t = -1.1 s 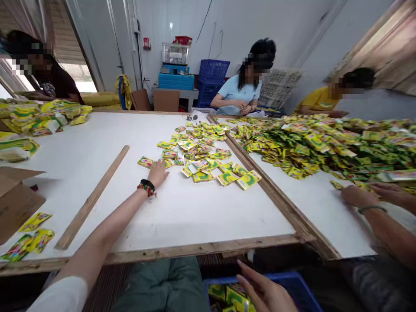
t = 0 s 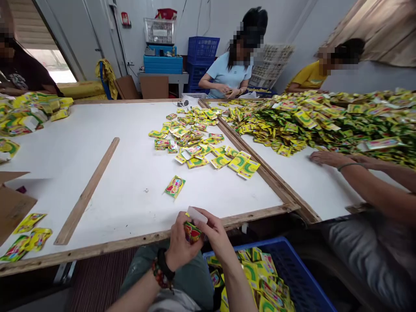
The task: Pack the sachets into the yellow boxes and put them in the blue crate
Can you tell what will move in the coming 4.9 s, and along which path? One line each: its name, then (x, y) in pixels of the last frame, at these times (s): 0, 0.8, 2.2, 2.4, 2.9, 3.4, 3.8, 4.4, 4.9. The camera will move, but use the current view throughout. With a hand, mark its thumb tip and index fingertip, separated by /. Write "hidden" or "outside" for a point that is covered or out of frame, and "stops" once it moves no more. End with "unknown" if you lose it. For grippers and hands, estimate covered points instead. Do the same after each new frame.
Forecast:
small yellow box: (193, 229) (189, 220) hidden hidden hidden hidden hidden hidden hidden
small yellow box: (174, 186) (174, 186) (189, 211) (186, 215) (188, 220) (187, 215) hidden hidden hidden
small yellow box: hidden hidden hidden hidden hidden hidden (196, 160) (193, 201) (188, 218)
small yellow box: hidden hidden hidden hidden hidden hidden hidden (187, 202) (162, 202)
small yellow box: hidden hidden hidden hidden hidden hidden hidden (199, 187) (196, 196)
left hand: (197, 233)/(191, 218) (196, 228)/(188, 210) (184, 216)/(179, 190) (193, 218)/(176, 197) (197, 229)/(192, 208) (194, 225)/(191, 217) (196, 164)/(190, 151) (182, 196)/(195, 190) (196, 221)/(180, 201)
right hand: (195, 219)/(189, 208) (189, 222)/(184, 209) (190, 215)/(186, 201) (188, 232)/(183, 218) (187, 224)/(183, 210) (186, 222)/(183, 204) (240, 247)/(237, 238) (194, 208)/(195, 189) (197, 227)/(187, 218)

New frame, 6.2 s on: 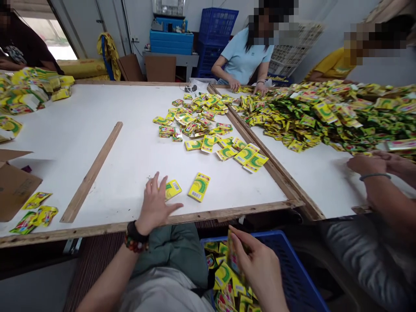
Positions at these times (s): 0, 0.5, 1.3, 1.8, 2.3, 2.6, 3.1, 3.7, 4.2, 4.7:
small yellow box: (171, 189) (188, 200) (194, 213) (193, 211) (239, 254) hidden hidden hidden hidden hidden
small yellow box: (199, 186) (199, 186) (199, 186) (199, 186) (199, 186) (204, 185) (201, 204) (200, 222) (199, 218) hidden
left hand: (181, 205)/(172, 180) (189, 207)/(173, 182) (199, 223)/(194, 212) (198, 218)/(192, 210) (215, 222)/(206, 197) (202, 200)/(196, 188) (202, 217)/(194, 189) (203, 227)/(201, 209) (201, 221)/(198, 206) (207, 220)/(210, 211)
right hand: (228, 233)/(225, 225) (187, 210)/(181, 197) (190, 221)/(188, 206) (192, 211)/(188, 198) (233, 237)/(226, 226) (218, 213)/(217, 200) (204, 208)/(206, 186) (200, 212)/(195, 202) (191, 215)/(188, 199) (219, 192)/(233, 180)

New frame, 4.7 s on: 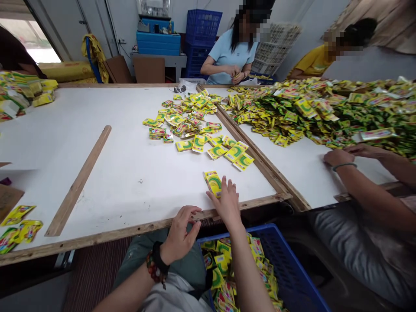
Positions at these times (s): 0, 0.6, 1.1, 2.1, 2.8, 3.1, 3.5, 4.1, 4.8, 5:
small yellow box: (213, 183) (191, 216) (193, 220) hidden hidden hidden hidden hidden hidden hidden
small yellow box: (236, 152) (236, 152) (236, 152) (241, 163) (192, 207) (191, 215) (193, 215) (199, 229) hidden hidden
small yellow box: (243, 162) (243, 162) (243, 162) (243, 162) (243, 162) (243, 162) (243, 162) (243, 162) (200, 204) (195, 214)
left hand: (199, 221)/(203, 212) (197, 225)/(186, 197) (200, 228)/(194, 207) (194, 216)/(196, 214) (199, 213)/(186, 189) (196, 217)/(191, 208) (199, 221)/(195, 206) (207, 239)/(200, 206) (208, 219)/(191, 190) (203, 218)/(190, 195)
right hand: (211, 192)/(224, 178) (197, 209)/(188, 203) (195, 213)/(190, 204) (233, 172)/(252, 160) (201, 211)/(188, 198) (197, 209)/(192, 195) (193, 210)/(190, 199) (202, 227)/(193, 216) (214, 191)/(207, 182) (203, 208)/(197, 195)

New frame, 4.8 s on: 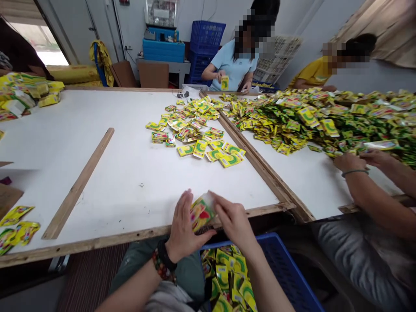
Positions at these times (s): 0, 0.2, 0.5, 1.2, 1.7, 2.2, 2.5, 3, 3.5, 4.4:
small yellow box: (202, 212) (197, 224) (196, 230) (192, 226) (201, 241) hidden hidden hidden hidden hidden
small yellow box: hidden hidden hidden hidden hidden (226, 151) (188, 179) (178, 208) (179, 212) (182, 221)
small yellow box: hidden hidden hidden hidden hidden hidden (203, 174) (187, 199) stops
small yellow box: hidden hidden hidden hidden hidden (228, 161) (224, 176) stops
left hand: (209, 228)/(192, 197) (204, 226)/(192, 202) (204, 231)/(197, 218) (202, 232)/(197, 216) (207, 249)/(200, 217) (199, 227)/(201, 220) (195, 224)/(197, 216) (179, 214)/(175, 196) (186, 218)/(173, 199) (191, 226)/(180, 209)
right hand: (215, 198)/(208, 189) (205, 217)/(198, 202) (206, 222)/(203, 210) (198, 223)/(194, 208) (208, 239)/(201, 228) (220, 148)/(228, 142) (186, 175)/(189, 164) (189, 211)/(172, 192) (187, 225)/(183, 225) (182, 216)/(178, 208)

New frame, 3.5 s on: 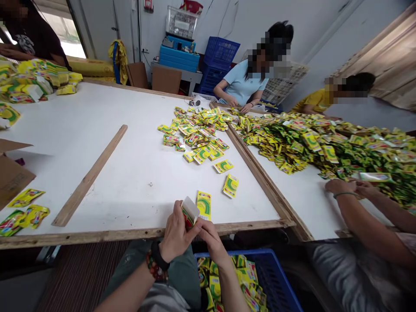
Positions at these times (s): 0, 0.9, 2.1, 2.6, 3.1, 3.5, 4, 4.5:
small yellow box: (190, 214) (192, 224) hidden hidden hidden hidden hidden hidden
small yellow box: (203, 205) (203, 205) (202, 200) (206, 227) (204, 225) (210, 230) hidden hidden
small yellow box: (230, 185) (230, 185) (230, 185) (230, 185) (230, 185) (230, 185) (230, 182) (208, 227)
left hand: (197, 221)/(185, 201) (199, 230)/(191, 211) (197, 220)/(183, 194) (208, 231)/(203, 212) (208, 230)/(202, 213) (211, 241)/(208, 220) (210, 225)/(214, 211) (214, 230)/(210, 215)
right hand: (197, 228)/(192, 227) (194, 218)/(190, 210) (195, 202)/(205, 186) (206, 221)/(204, 206) (203, 219)/(199, 208) (210, 229)/(204, 219) (233, 193)/(226, 184) (216, 217)/(213, 202)

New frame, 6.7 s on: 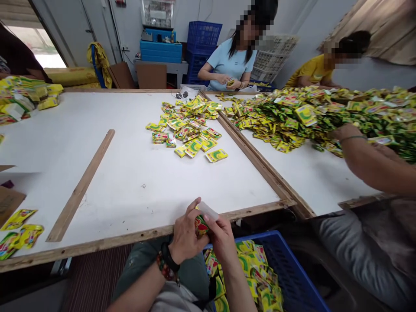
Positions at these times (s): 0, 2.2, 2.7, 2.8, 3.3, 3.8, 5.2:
wooden stick: (83, 183) (93, 165) (138, 114) (142, 114) (150, 118) (140, 141) (158, 111)
pile of yellow boxes: (186, 127) (186, 127) (186, 127) (186, 127) (183, 133) (173, 169) (184, 159)
left hand: (201, 232)/(203, 212) (86, 178)/(87, 172) (139, 119)/(137, 115) (145, 117)/(142, 114) (146, 120)/(149, 117) (139, 145)/(143, 140) (152, 114)/(157, 110)

